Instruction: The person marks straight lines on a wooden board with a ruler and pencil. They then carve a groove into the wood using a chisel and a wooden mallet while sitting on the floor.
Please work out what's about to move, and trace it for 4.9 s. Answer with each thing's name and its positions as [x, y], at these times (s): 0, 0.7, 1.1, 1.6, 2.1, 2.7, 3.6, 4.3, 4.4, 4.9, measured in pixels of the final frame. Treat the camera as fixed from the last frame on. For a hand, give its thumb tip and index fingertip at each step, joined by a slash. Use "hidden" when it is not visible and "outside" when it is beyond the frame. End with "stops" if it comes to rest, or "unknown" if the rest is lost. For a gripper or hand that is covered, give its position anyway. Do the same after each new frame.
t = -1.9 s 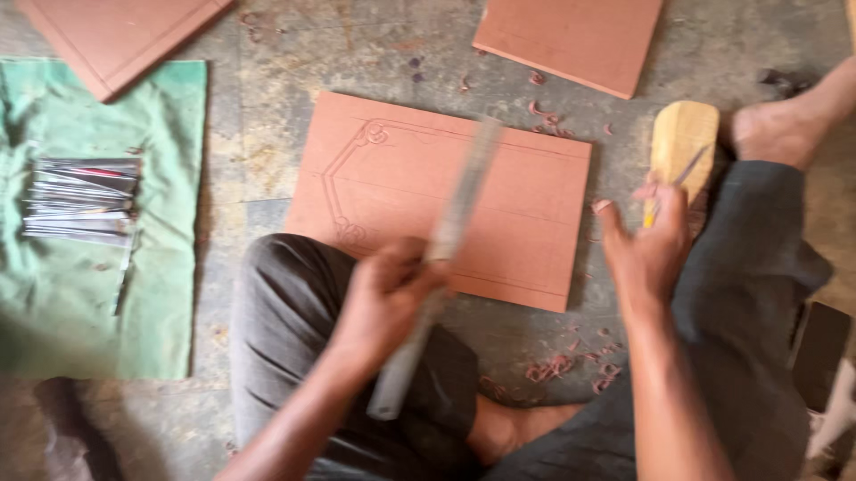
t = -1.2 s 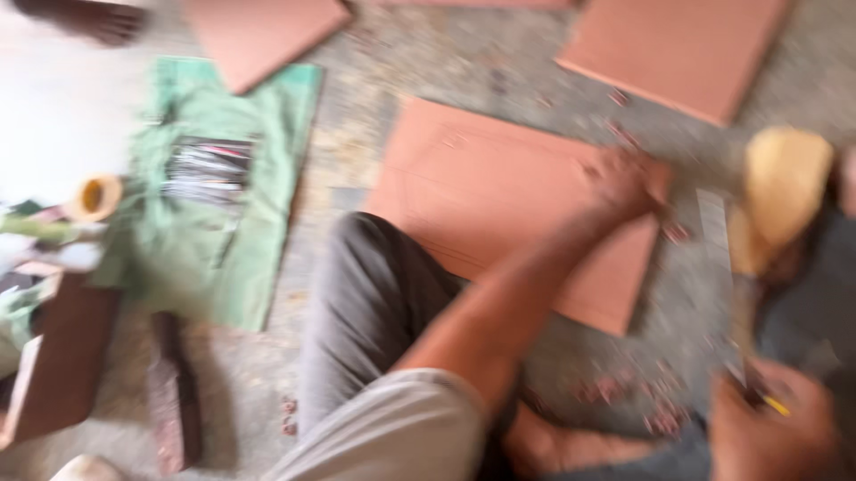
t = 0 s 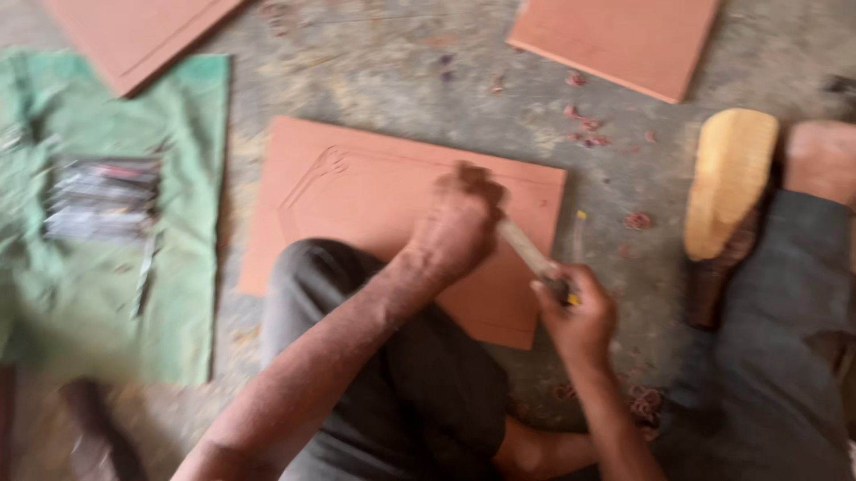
steel ruler: [515, 240] [452, 148] [475, 221] [487, 210] [503, 210] stops
pen with yellow ends: [578, 257] [636, 205] [648, 206] [621, 202] [622, 213] [632, 210] [599, 226] stops
left hand: [498, 216]/[495, 207] [461, 137]/[464, 144] [499, 235]/[506, 203] [504, 229]/[516, 201] [506, 225]/[510, 204] [507, 221]/[508, 209] stops
right hand: [539, 283]/[558, 276] [593, 192]/[628, 179] [587, 228]/[614, 214] [566, 228]/[582, 224] [582, 232]/[598, 232] [635, 207]/[636, 196] [578, 210]/[583, 196] [568, 220]/[565, 207] [557, 217]/[555, 205] [567, 218]/[556, 209]

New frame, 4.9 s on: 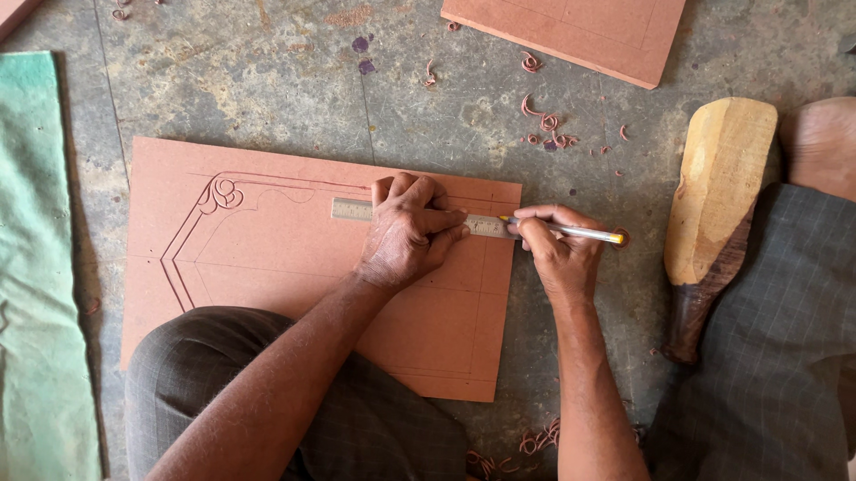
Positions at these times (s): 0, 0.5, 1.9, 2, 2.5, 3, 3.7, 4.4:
steel ruler: [459, 222] [458, 224] [457, 223] [457, 224] [458, 226] [455, 202] [463, 303] [457, 303]
pen with yellow ends: [563, 230] [561, 229] [559, 228] [559, 229] [558, 230] [550, 251] [555, 321] [549, 320]
reddish board with carved arch design: [320, 270] [320, 270] [320, 270] [320, 270] [320, 270] [324, 258] [326, 197] [326, 197]
left hand: [466, 235]/[464, 220] [465, 236]/[462, 221] [463, 237]/[461, 220] [464, 237]/[462, 220] [464, 238]/[462, 223] [443, 372]/[433, 234] [436, 300]/[433, 277] [428, 302]/[429, 302]
right hand: [533, 222]/[519, 212] [531, 222]/[519, 213] [529, 221]/[516, 211] [528, 221]/[515, 211] [529, 223]/[516, 213] [523, 241]/[539, 235] [519, 301]/[543, 305] [508, 297]/[538, 301]

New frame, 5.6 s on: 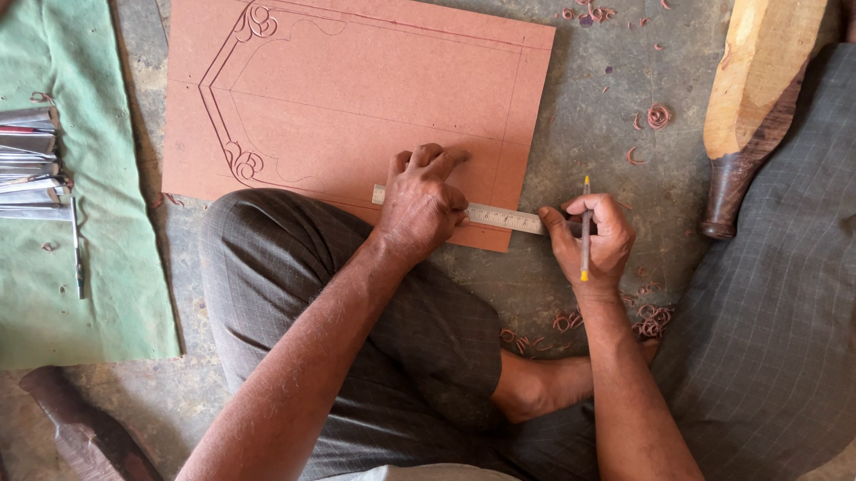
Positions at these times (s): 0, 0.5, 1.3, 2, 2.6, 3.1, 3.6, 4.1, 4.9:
steel ruler: [492, 216] [493, 218] [493, 216] [493, 215] [494, 216] [493, 216] [492, 217] [475, 188] [492, 146]
pen with yellow ends: [586, 228] [609, 220] [557, 221] [554, 216] [554, 216] [553, 215] [552, 217] [601, 228] [562, 248]
left hand: [469, 222]/[465, 212] [467, 224]/[462, 215] [465, 223]/[462, 214] [465, 223]/[461, 215] [466, 225]/[462, 213] [466, 226]/[462, 214] [465, 225]/[460, 215] [439, 168]/[444, 173] [475, 198]/[512, 81]
right hand: [543, 209]/[572, 211] [577, 191]/[579, 183] [530, 211]/[521, 205] [529, 209]/[519, 202] [527, 209]/[519, 201] [527, 209]/[520, 201] [526, 209]/[518, 201] [572, 215]/[565, 202] [537, 227]/[533, 216]

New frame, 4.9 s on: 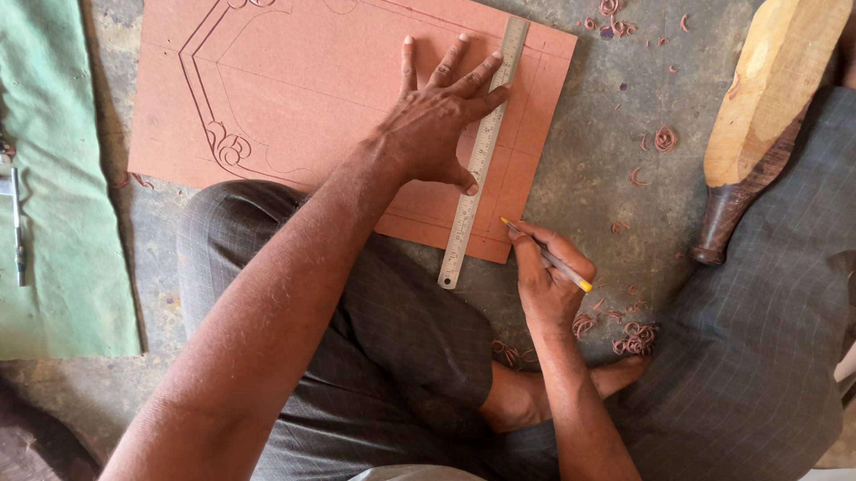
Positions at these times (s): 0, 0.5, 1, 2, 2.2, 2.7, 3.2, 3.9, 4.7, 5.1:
steel ruler: [483, 152] [485, 157] [493, 179] [497, 181] [496, 181] [494, 179] [496, 178] [492, 190] [499, 182] [500, 178]
pen with yellow ends: [547, 255] [541, 257] [528, 268] [532, 269] [530, 268] [553, 245] [587, 112] [576, 106] [526, 272] [521, 286]
left hand: [462, 203]/[506, 91] [459, 209]/[500, 84] [472, 229]/[509, 97] [475, 236]/[512, 99] [474, 236]/[511, 99] [474, 230]/[512, 97] [472, 229]/[511, 105] [471, 236]/[511, 111] stops
right hand: [523, 234]/[520, 222] [524, 236]/[522, 225] [508, 239]/[508, 230] [511, 243]/[510, 235] [511, 241]/[510, 233] [527, 225]/[522, 216] [575, 96]/[566, 84] [565, 85]/[555, 72] [515, 254]/[508, 238] [506, 268]/[500, 256]

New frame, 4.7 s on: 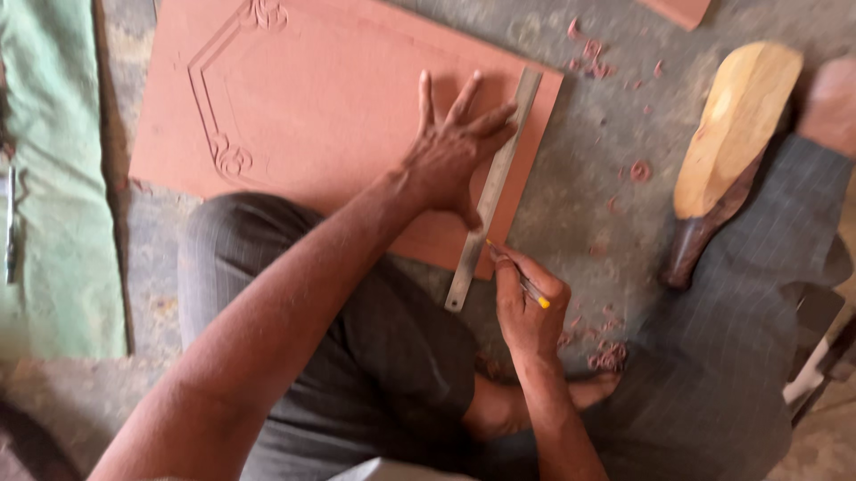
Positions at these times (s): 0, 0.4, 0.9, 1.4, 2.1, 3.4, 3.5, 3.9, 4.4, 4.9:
steel ruler: [494, 188] [494, 185] [473, 210] [483, 190] [481, 159] [485, 173] [485, 184] stops
pen with yellow ends: [518, 274] [513, 287] [511, 268] [508, 277] [521, 282] [502, 298] [499, 298] [497, 299] [497, 298] [544, 235]
left hand: [468, 235]/[511, 124] [468, 235]/[511, 123] [445, 207]/[457, 116] [484, 197]/[464, 170] [447, 228]/[504, 111] [459, 236]/[508, 115] [456, 244]/[507, 122] [451, 248]/[508, 124] [453, 250]/[510, 125] [452, 246]/[501, 125]
right hand: [508, 256]/[501, 241] [500, 270]/[493, 258] [477, 278]/[508, 247] [478, 268]/[501, 254] [508, 263]/[506, 252] [494, 269]/[495, 261] [494, 275]/[493, 267] [490, 275]/[490, 265] [490, 277]/[489, 264] [527, 210]/[526, 196]

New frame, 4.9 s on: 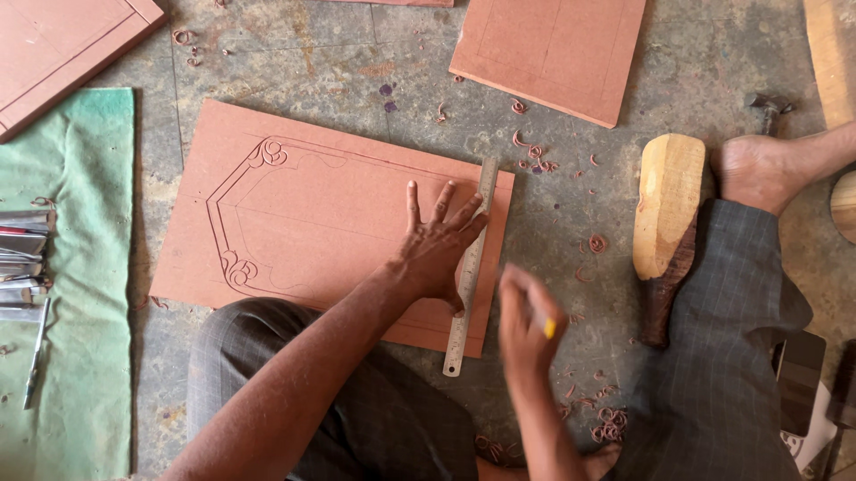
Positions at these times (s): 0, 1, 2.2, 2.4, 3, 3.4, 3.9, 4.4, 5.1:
steel ruler: [472, 266] [468, 262] [468, 263] [468, 264] [461, 273] [443, 306] outside hidden hidden
pen with yellow ends: [531, 302] [500, 342] [515, 268] [523, 214] [509, 327] [474, 361] hidden hidden hidden
left hand: [451, 321]/[482, 213] [446, 313]/[477, 206] [447, 316]/[476, 209] [445, 315]/[477, 209] [445, 324]/[461, 219] [433, 292]/[422, 224] [411, 268]/[402, 179] [434, 286]/[414, 206] [99, 445]/[82, 449]
right hand: [512, 281]/[510, 269] [477, 332]/[474, 328] [500, 260]/[495, 254] [500, 215]/[501, 216] [496, 315]/[493, 298] [450, 386]/[472, 350] [739, 463]/[771, 439] [585, 363]/[604, 331] [470, 406]/[480, 358]

